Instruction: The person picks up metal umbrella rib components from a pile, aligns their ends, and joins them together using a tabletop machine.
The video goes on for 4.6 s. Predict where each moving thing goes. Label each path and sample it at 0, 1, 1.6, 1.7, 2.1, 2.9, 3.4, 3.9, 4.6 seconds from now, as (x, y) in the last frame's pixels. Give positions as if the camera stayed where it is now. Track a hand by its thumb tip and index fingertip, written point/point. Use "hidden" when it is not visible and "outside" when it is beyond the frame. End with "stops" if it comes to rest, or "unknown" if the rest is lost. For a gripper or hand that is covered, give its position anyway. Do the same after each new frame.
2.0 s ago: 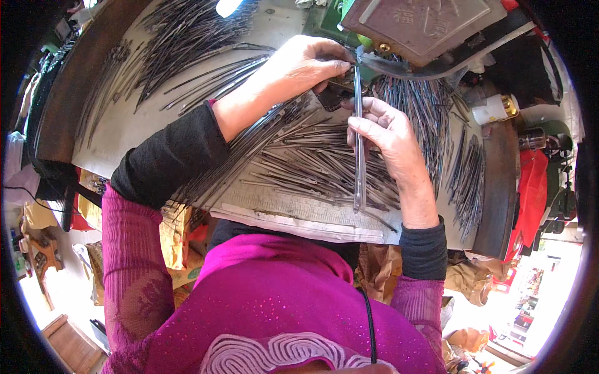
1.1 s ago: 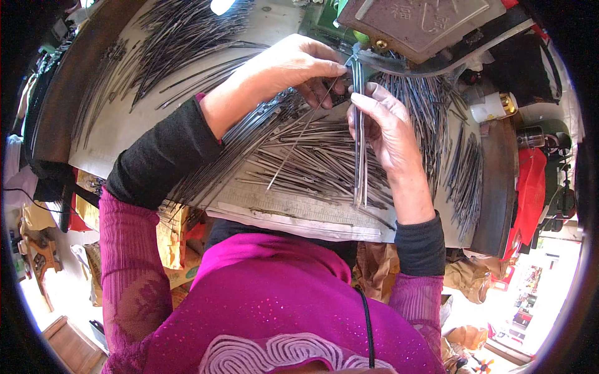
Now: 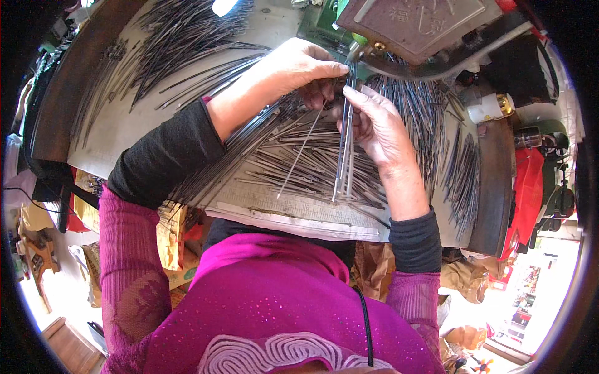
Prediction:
short metal strut: hidden hidden (371, 112) (357, 112) (351, 106) (361, 112) (370, 138) (505, 60) hidden
medium metal channel rib: hidden hidden (301, 103) (301, 101) (299, 95) (307, 98) (340, 139) (304, 106) (305, 112)
left hand: (349, 70)/(333, 85) (323, 111)/(317, 97) (340, 90)/(334, 91) (339, 86)/(334, 86) (338, 79)/(335, 81) (339, 90)/(340, 84) (364, 133)/(370, 112) (330, 94)/(328, 89) (329, 101)/(330, 97)
right hand: (351, 88)/(339, 87) (400, 128)/(404, 124) (374, 117)/(373, 116) (363, 116)/(361, 112) (357, 108)/(351, 106) (369, 117)/(364, 103) (372, 132)/(364, 130) (506, 64)/(506, 64) (485, 33)/(482, 30)

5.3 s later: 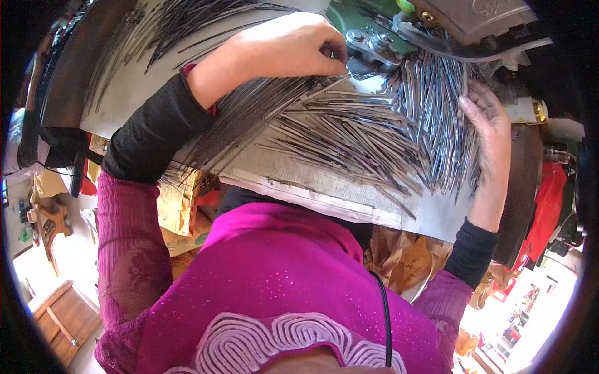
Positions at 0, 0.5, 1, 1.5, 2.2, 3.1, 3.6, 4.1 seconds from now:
medium metal channel rib: (316, 92) (334, 92) (352, 92) (351, 90) (350, 115) (347, 77) (347, 62) (346, 58)
short metal strut: hidden (418, 104) (401, 95) (393, 90) (392, 81) (400, 83) (393, 71) (397, 73)
left hand: (342, 68)/(337, 59) (336, 72)/(329, 61) (338, 77)/(331, 68) (356, 83)/(349, 73) (370, 101)/(360, 90) (363, 72)/(375, 73) (365, 63)/(352, 62) (372, 54)/(354, 62)
right hand: (464, 98)/(464, 82) (420, 114)/(416, 98) (404, 111)/(401, 96) (394, 103)/(391, 88) (394, 92)/(391, 86) (403, 84)/(403, 84) (397, 86)/(395, 83) (399, 82)/(393, 77)

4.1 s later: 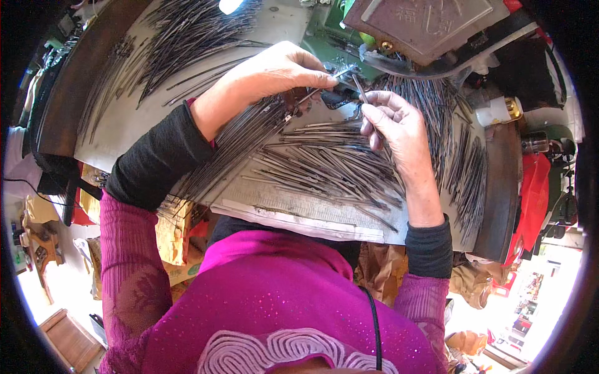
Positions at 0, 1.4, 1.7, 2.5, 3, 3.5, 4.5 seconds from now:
medium metal channel rib: (316, 92) (376, 121) (376, 117) (374, 127) (375, 141) (380, 133) (378, 129)
short metal strut: (364, 99) hidden hidden hidden (360, 83) (360, 76) (359, 75)
long metal rib with hinged wire: hidden hidden hidden (252, 43) (320, 68) (326, 69) (327, 69)
left hand: (339, 86)/(324, 94) (363, 98)/(351, 105) (310, 78)/(301, 72) (257, 45)/(256, 35) (326, 77)/(327, 61) (331, 75)/(332, 60) (330, 76)/(335, 57)
right hand: (367, 108)/(362, 104) (405, 87)/(395, 81) (402, 85)/(389, 84) (378, 93)/(365, 93) (357, 100)/(352, 98) (366, 91)/(357, 93) (366, 90)/(357, 93)

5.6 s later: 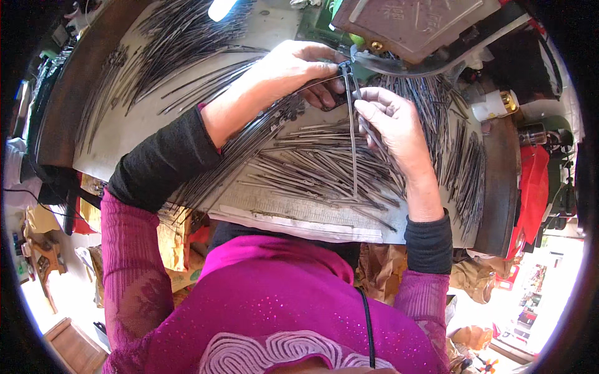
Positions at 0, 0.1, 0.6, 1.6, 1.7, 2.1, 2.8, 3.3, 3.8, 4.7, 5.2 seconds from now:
medium metal channel rib: (378, 142) (378, 142) (377, 144) (354, 101) (350, 101) (345, 101) (359, 68) (359, 67) (360, 71) (338, 106) (352, 146)
long metal rib with hinged wire: (353, 131) (352, 133) (347, 134) (320, 122) (320, 122) (314, 113) (337, 63) (334, 62) (336, 66) (340, 110) (359, 155)
left hand: (341, 70)/(345, 66) (340, 71)/(345, 66) (337, 72)/(334, 76) (333, 117)/(327, 114) (334, 118)/(327, 114) (342, 108)/(320, 119) (327, 60)/(310, 73) (325, 60)/(310, 73) (327, 63)/(316, 74) (295, 102)/(291, 93) (316, 71)/(310, 67)
right hand: (360, 105)/(355, 101) (360, 104)/(354, 100) (359, 104)/(354, 101) (347, 124)/(344, 124) (355, 115)/(348, 113) (370, 102)/(361, 102) (388, 78)/(381, 75) (387, 77)/(379, 74) (387, 80)/(378, 78) (349, 132)/(343, 119) (342, 131)/(338, 114)

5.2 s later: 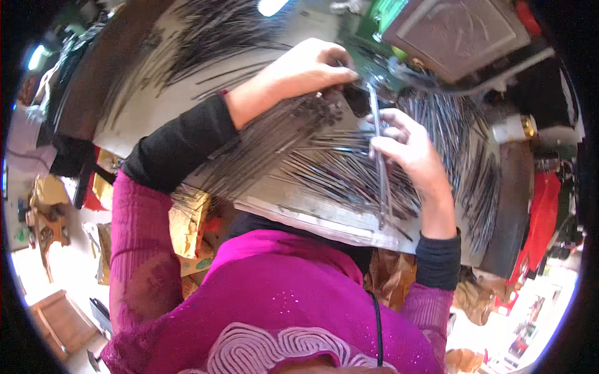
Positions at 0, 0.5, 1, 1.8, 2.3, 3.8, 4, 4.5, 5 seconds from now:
medium metal channel rib: (380, 154) (376, 155) (374, 147) (380, 144) (375, 143) hidden hidden hidden hidden
long metal rib with hinged wire: (386, 164) (381, 167) (377, 156) (386, 151) (383, 150) hidden hidden hidden hidden
short metal strut: hidden hidden hidden hidden hidden hidden hidden (410, 145) (391, 123)
left hand: (353, 79)/(346, 75) (371, 88)/(369, 83) (382, 81)/(379, 77) (384, 82)/(378, 90) (385, 84)/(374, 95) (363, 136)/(357, 122) (359, 139)/(353, 127) (363, 135)/(363, 123) (363, 102)/(364, 100)
right hand: (373, 139)/(369, 123) (373, 137)/(370, 121) (379, 122)/(375, 111) (388, 107)/(381, 101) (385, 100)/(378, 98) (476, 152)/(482, 146) (427, 143)/(431, 136) (410, 136)/(415, 135) (393, 128)/(388, 124)

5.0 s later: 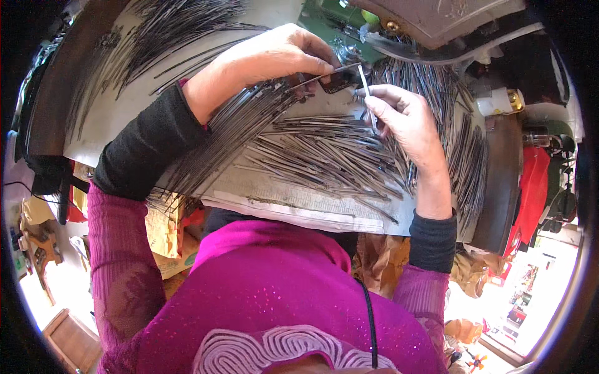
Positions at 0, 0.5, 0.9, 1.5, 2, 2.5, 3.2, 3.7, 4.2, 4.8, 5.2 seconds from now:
short metal strut: (367, 95) (364, 91) (367, 90) (364, 79) (369, 67) (388, 66) (375, 71) (360, 58) (359, 59) (361, 59) (362, 68)
medium metal channel rib: (316, 79) (314, 70) (317, 69) (315, 56) (325, 66) (369, 97) (377, 115) (379, 117) (378, 117) (381, 120) (381, 128)
long metal rib with hinged wire: hidden hidden hidden hidden hidden hidden (291, 41) (319, 52) (320, 52) (298, 92) (343, 114)
left hand: (333, 73)/(335, 72) (331, 60)/(335, 60) (333, 60)/(336, 60) (333, 47)/(337, 49) (334, 56)/(338, 58) (303, 50)/(299, 43) (292, 39)/(281, 37) (311, 53)/(305, 43) (315, 53)/(309, 41) (335, 53)/(330, 65) (336, 53)/(332, 66)
right hand: (369, 101)/(363, 96) (366, 93)/(357, 87) (369, 89)/(357, 83) (368, 75)/(356, 71) (385, 72)/(377, 64) (397, 67)/(385, 65) (387, 67)/(372, 65) (366, 74)/(356, 70) (365, 73)/(355, 70) (368, 77)/(357, 71) (370, 85)/(358, 77)

